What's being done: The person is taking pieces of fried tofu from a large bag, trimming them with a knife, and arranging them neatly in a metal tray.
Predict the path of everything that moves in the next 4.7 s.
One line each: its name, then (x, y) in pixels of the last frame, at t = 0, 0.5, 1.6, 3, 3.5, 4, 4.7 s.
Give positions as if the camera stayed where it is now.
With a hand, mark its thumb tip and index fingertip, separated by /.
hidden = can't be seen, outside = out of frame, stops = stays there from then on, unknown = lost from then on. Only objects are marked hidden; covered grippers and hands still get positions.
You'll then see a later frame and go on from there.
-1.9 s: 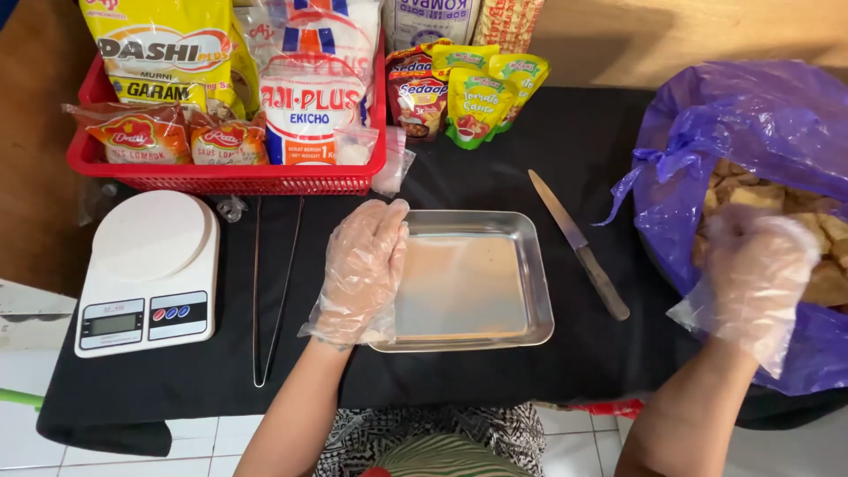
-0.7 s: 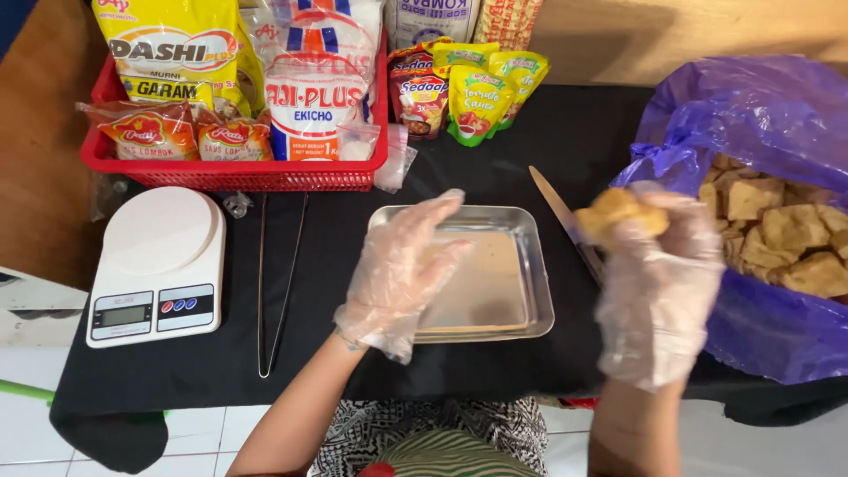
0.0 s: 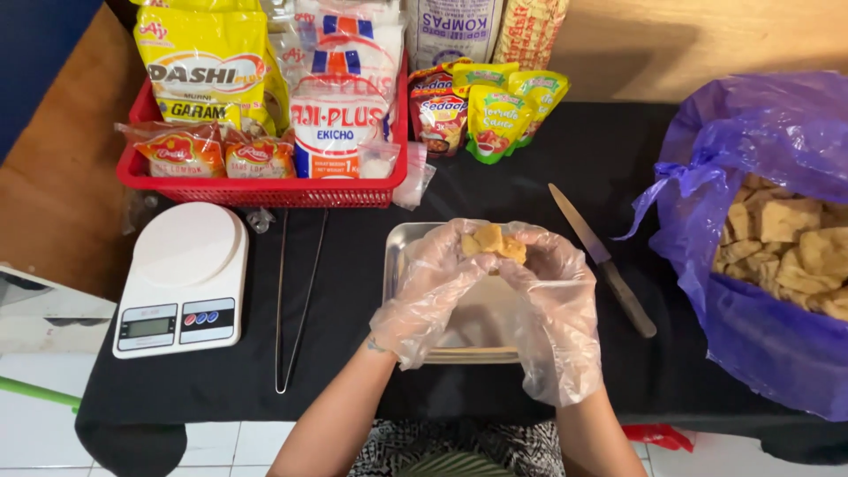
kitchen knife with dark handle: (602, 260) (586, 236) (557, 238) (487, 259) (482, 270) (500, 251) (483, 264)
fried tofu piece: (493, 244) (464, 229) (474, 237) (447, 216) (445, 218) (473, 240) (464, 234)
left hand: (503, 256)/(490, 233) (457, 235)/(461, 208) (479, 247)/(476, 211) (442, 219)/(441, 181) (446, 225)/(445, 192) (481, 250)/(482, 212) (472, 249)/(472, 203)
right hand: (481, 256)/(506, 226) (570, 230)/(575, 232) (551, 268)/(550, 284) (491, 295)/(482, 281) (479, 307)/(476, 290) (491, 289)/(492, 272) (480, 298)/(479, 281)

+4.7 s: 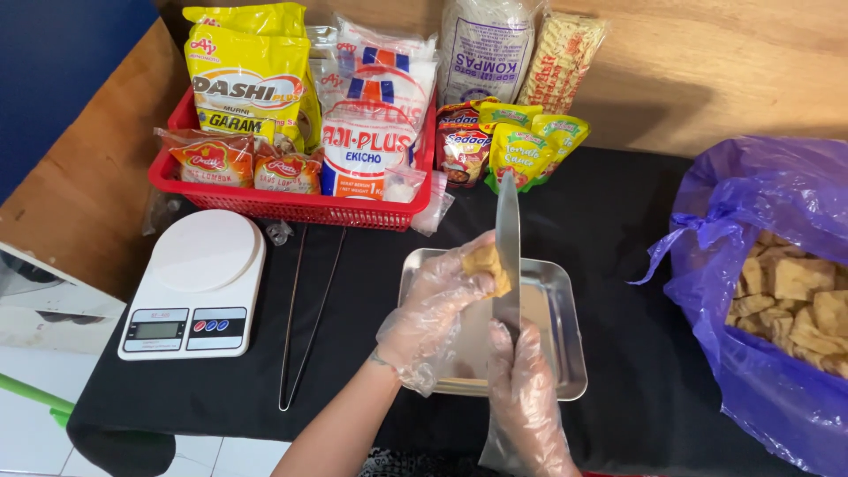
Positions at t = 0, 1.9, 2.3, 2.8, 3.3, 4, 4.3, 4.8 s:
kitchen knife with dark handle: (506, 299) (507, 291) (572, 284) (584, 282) (575, 281) (555, 270) (538, 264) (461, 280)
fried tofu piece: (486, 268) (491, 269) (507, 274) (509, 275) (512, 279) (508, 275) (495, 279) (429, 291)
left hand: (494, 283)/(495, 239) (439, 258)/(490, 240) (424, 274)/(524, 287) (434, 260)/(507, 263) (501, 286)/(510, 247) (511, 295)/(512, 250) (465, 244)/(457, 222) (367, 212)/(373, 216)
right hand: (497, 334)/(495, 317) (499, 320)/(500, 292) (534, 290)/(541, 311) (538, 287)/(543, 295) (533, 291)/(538, 294) (498, 291)/(527, 298) (498, 286)/(514, 297) (438, 286)/(452, 316)

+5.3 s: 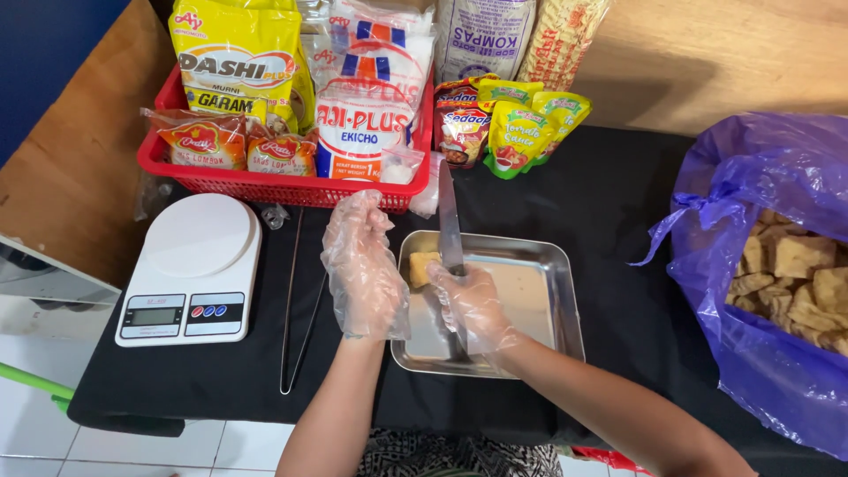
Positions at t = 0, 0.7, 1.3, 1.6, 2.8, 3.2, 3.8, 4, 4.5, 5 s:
kitchen knife with dark handle: (452, 258) (569, 253) (557, 286) (563, 296) (563, 296) (563, 296) (563, 296) (563, 296) (563, 296) (554, 288)
fried tofu piece: hidden hidden hidden hidden hidden hidden (548, 269) (516, 260) (482, 248) (460, 232)
left hand: (364, 196)/(370, 197) (382, 204)/(386, 201) (396, 209)/(402, 220) (395, 210)/(402, 213) (400, 214)/(409, 226) (417, 216)/(420, 230) (506, 292)/(502, 238) (509, 283)/(510, 242) (491, 253)/(482, 217) (463, 234)/(450, 210)
right hand: (424, 260)/(437, 287) (560, 281)/(593, 245) (541, 304)/(564, 276) (566, 299)/(584, 275) (778, 303)/(816, 291) (825, 312)/(823, 297) (558, 275)/(560, 265) (515, 276)/(528, 257) (525, 270)/(531, 259) (550, 315)/(565, 293)

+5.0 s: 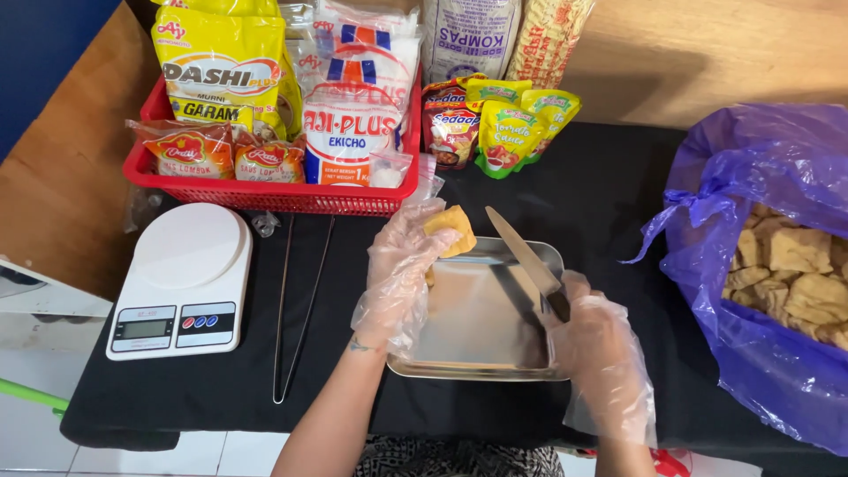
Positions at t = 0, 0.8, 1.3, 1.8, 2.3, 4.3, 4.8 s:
kitchen knife with dark handle: (547, 285) (500, 270) (501, 272) (519, 265) (508, 268) (486, 288) (487, 287)
fried tofu piece: (450, 231) (451, 230) (461, 239) (469, 247) (472, 249) (461, 237) (463, 239)
left hand: (453, 233)/(440, 209) (446, 229)/(443, 213) (460, 240)/(455, 223) (470, 249)/(463, 230) (477, 253)/(468, 234) (480, 254)/(455, 207) (447, 248)/(457, 203)
right hand: (544, 312)/(559, 289) (504, 309)/(502, 287) (501, 312)/(501, 288) (509, 308)/(518, 280) (501, 310)/(504, 288) (521, 331)/(493, 320) (490, 323)/(486, 302)

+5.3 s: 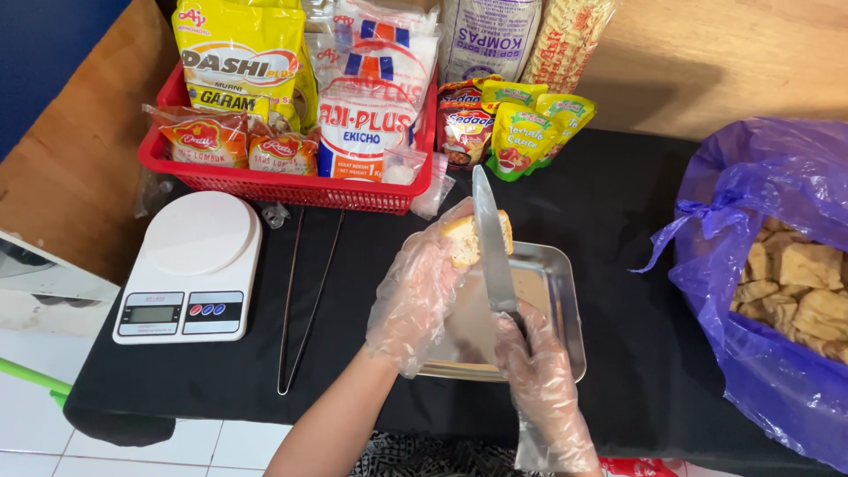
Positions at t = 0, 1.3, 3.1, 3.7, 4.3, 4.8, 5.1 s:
kitchen knife with dark handle: (500, 289) (613, 286) hidden hidden hidden (567, 270) (544, 272)
fried tofu piece: (476, 238) (429, 307) (440, 318) stops
fried tofu piece: hidden hidden hidden hidden (707, 297) (510, 277) (475, 251)
left hand: (445, 237)/(475, 204) (410, 298)/(417, 297) (440, 298)/(435, 293) (439, 300)/(436, 292) (486, 292)/(485, 253) (519, 297)/(510, 247) (481, 257)/(472, 228)
right hand: (504, 324)/(500, 302) (572, 298)/(573, 293) unknown

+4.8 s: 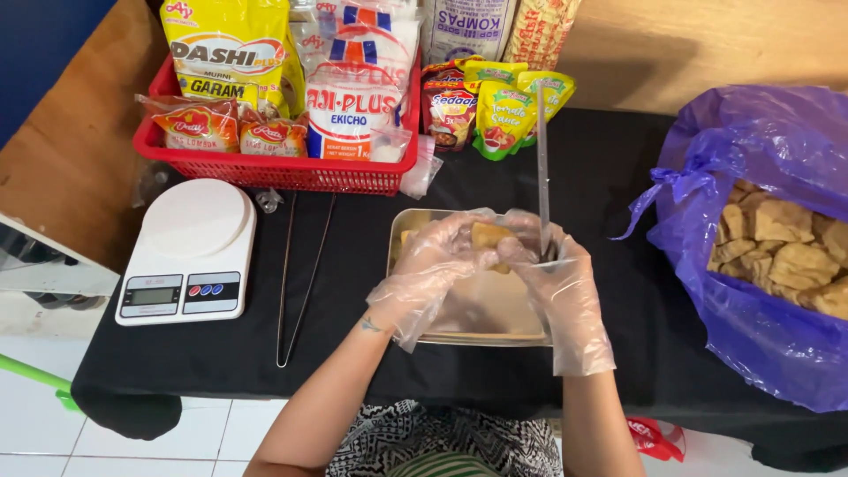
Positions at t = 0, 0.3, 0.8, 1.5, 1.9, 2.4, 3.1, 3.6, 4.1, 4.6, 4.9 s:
kitchen knife with dark handle: (545, 232) (524, 235) (491, 259) (504, 236) (474, 268) (488, 234) (477, 265) (473, 256) (490, 253) (480, 251) (446, 274)
fried tofu piece: (492, 242) (458, 221) (451, 215) (476, 239) (449, 216) (474, 242) (466, 231) (459, 233) (459, 229) (445, 256) (434, 309)
left hand: (501, 261)/(491, 215) (463, 225)/(454, 200) (444, 219)/(445, 200) (481, 247)/(489, 219) (447, 219)/(444, 191) (477, 257)/(487, 220) (469, 240)/(475, 210) (453, 239)/(464, 196) (479, 241)/(465, 202) (454, 258)/(451, 232) (426, 297)/(416, 287)
right hand: (492, 246)/(512, 220) (536, 242)/(513, 263) (495, 284)/(488, 278) (501, 271)/(519, 232) (475, 297)/(489, 257) (485, 274)/(504, 225) (492, 303)/(510, 285) (463, 287)/(483, 241) (480, 263)/(485, 247) (432, 269)/(450, 258) (430, 294)/(439, 292)

